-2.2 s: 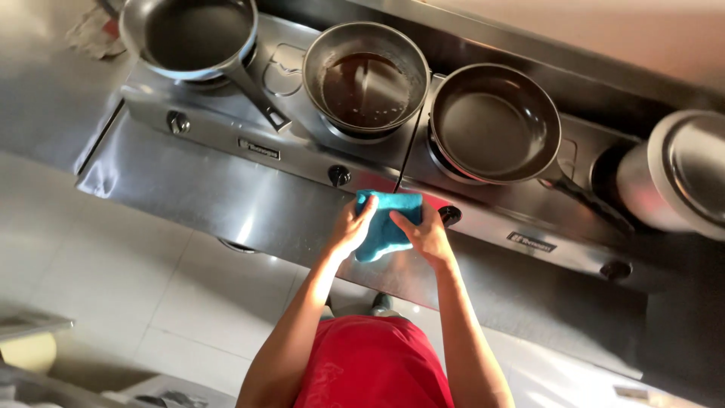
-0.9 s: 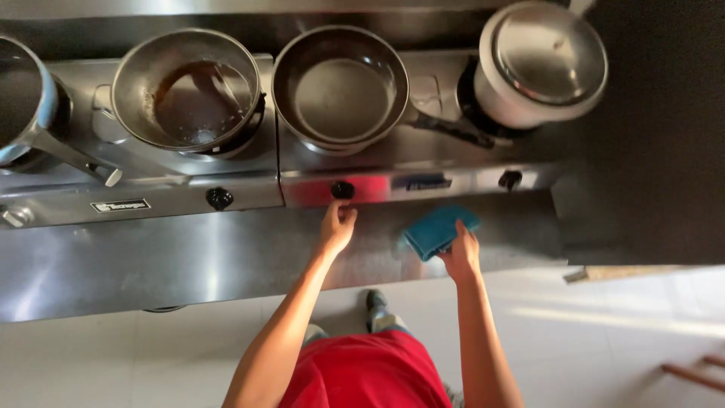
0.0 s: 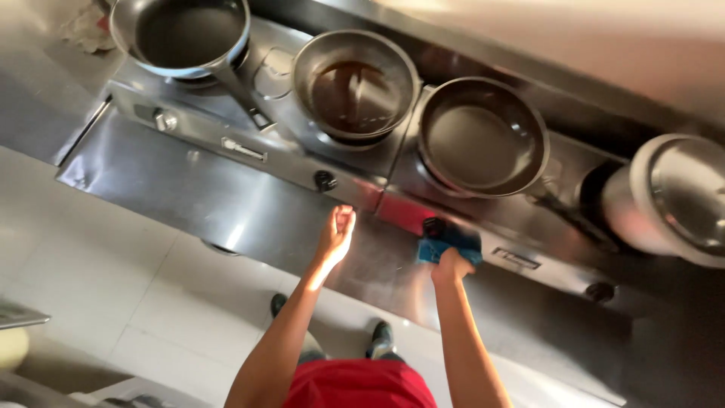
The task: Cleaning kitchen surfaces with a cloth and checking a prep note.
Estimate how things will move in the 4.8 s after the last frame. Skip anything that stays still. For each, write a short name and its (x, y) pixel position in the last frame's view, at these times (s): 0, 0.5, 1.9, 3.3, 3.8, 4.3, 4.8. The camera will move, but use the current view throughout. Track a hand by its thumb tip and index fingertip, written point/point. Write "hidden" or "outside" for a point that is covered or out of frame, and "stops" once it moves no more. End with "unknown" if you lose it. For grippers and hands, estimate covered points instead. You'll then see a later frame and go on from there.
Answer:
blue cleaning cloth: (450, 248) (379, 218) (246, 164) (150, 134) (229, 177) (378, 238) (354, 248)
left hand: (353, 215)/(349, 210) (276, 173)/(277, 170) (155, 116)/(159, 86) (146, 117)/(161, 126) (236, 162)/(246, 163) (283, 222)/(280, 212) (269, 229)/(267, 215)
right hand: (449, 241)/(464, 241) (385, 221)/(400, 226) (225, 156)/(252, 169) (116, 120)/(136, 117) (197, 167)/(231, 154) (364, 244)/(385, 237) (335, 262)/(363, 241)

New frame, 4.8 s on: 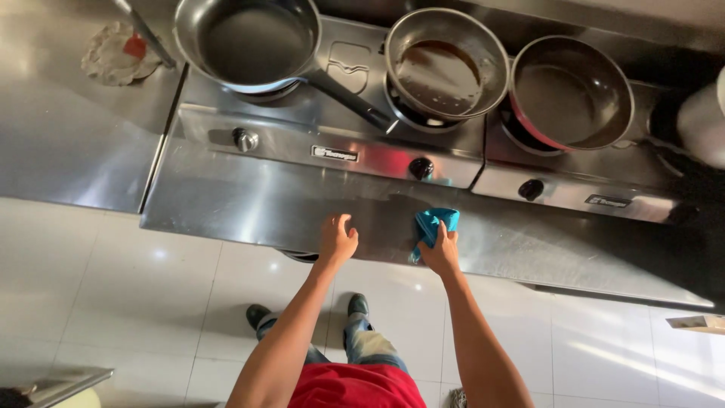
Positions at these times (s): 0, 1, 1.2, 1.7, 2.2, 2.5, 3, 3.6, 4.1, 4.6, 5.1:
blue cleaning cloth: (436, 227) (190, 226) (250, 214) (346, 212) (250, 175) (191, 157) (179, 146) (104, 154) (232, 110) (272, 137) (185, 136)
left hand: (352, 227)/(347, 215) (184, 216)/(189, 211) (230, 211)/(238, 209) (221, 178)/(225, 177) (127, 172)/(130, 163) (84, 163)/(94, 153) (83, 156)/(97, 149) (113, 143)/(127, 145) (174, 138)/(189, 124) (181, 121)/(191, 100) (177, 131)/(189, 133)
right hand: (421, 244)/(443, 219) (192, 237)/(199, 208) (245, 225)/(259, 201) (327, 225)/(356, 210) (232, 195)/(254, 171) (171, 178)/(192, 153) (178, 162)/(184, 138) (76, 157)/(84, 137) (224, 120)/(227, 101) (285, 151)/(270, 134) (202, 145)/(195, 128)

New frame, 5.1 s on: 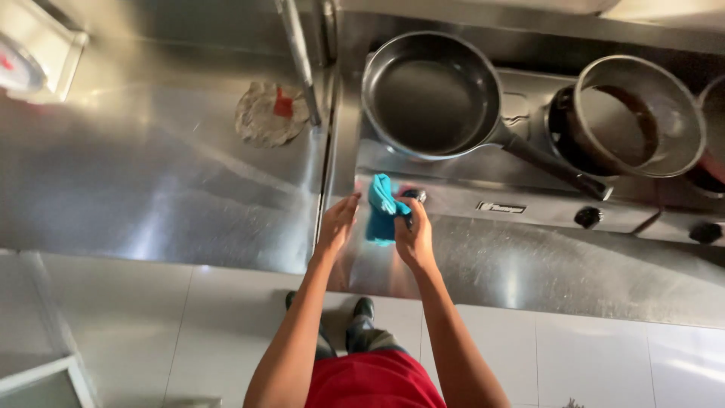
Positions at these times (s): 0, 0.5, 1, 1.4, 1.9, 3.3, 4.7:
blue cleaning cloth: (384, 207) (285, 234) (222, 232) (211, 220) (223, 224) (366, 284) outside
left hand: (357, 196)/(360, 194) (282, 226)/(291, 215) (190, 209)/(219, 211) (196, 215)/(232, 214) (210, 233)/(241, 216) (357, 280)/(365, 268) outside
right hand: (401, 215)/(395, 199) (311, 241)/(307, 227) (234, 218)/(251, 213) (220, 222)/(241, 205) (248, 222)/(245, 226) (398, 304)/(400, 268) outside

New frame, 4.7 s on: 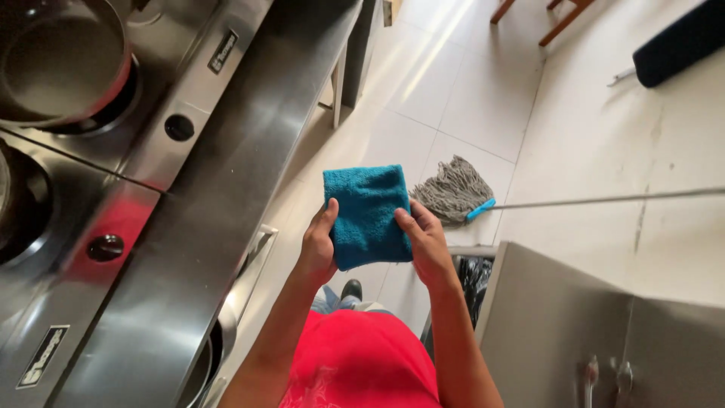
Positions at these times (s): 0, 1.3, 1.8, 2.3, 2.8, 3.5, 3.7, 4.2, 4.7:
blue cleaning cloth: (367, 215) outside (310, 3) (310, 3) (310, 3) hidden hidden hidden hidden
left hand: (328, 200)/(350, 192) outside (303, 53)/(283, 59) (307, 75)/(287, 72) (313, 345)/(294, 359) outside outside outside outside
right hand: (400, 211)/(390, 200) outside outside (309, 8)/(304, 24) (284, 274)/(272, 282) outside outside outside outside

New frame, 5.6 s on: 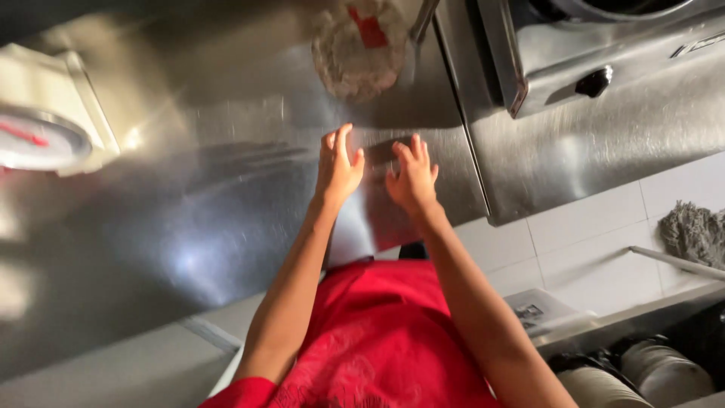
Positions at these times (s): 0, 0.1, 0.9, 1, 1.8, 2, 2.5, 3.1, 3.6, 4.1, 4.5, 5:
round striped fabric pot holder: (359, 48) (359, 48) (442, 126) (473, 198) (684, 388) (698, 371) outside outside outside outside outside outside
left hand: (361, 152)/(351, 128) (361, 146)/(349, 117) (444, 134)/(449, 134) (483, 169)/(487, 169) outside outside outside outside outside outside outside outside
right hand: (390, 169)/(398, 141) (383, 174)/(390, 141) (471, 180)/(494, 152) (510, 212)/(538, 186) outside outside outside outside outside outside outside outside

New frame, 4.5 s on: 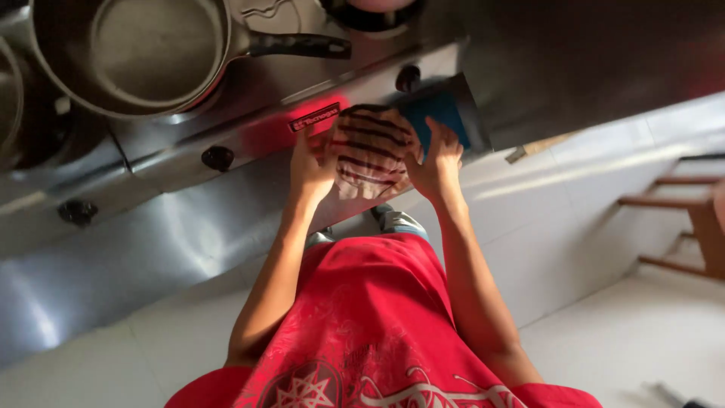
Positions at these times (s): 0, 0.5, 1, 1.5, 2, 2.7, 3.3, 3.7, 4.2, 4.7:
round striped fabric pot holder: (372, 151) (356, 156) (356, 156) (356, 156) hidden hidden hidden hidden hidden hidden
left hand: (333, 147)/(322, 132) (299, 219)/(274, 208) (259, 379)/(241, 385) outside outside outside outside outside outside outside
right hand: (411, 152)/(430, 118) (370, 150)/(366, 140) (274, 258)/(267, 258) (136, 376)/(176, 354) (53, 405)/outside outside outside outside outside outside

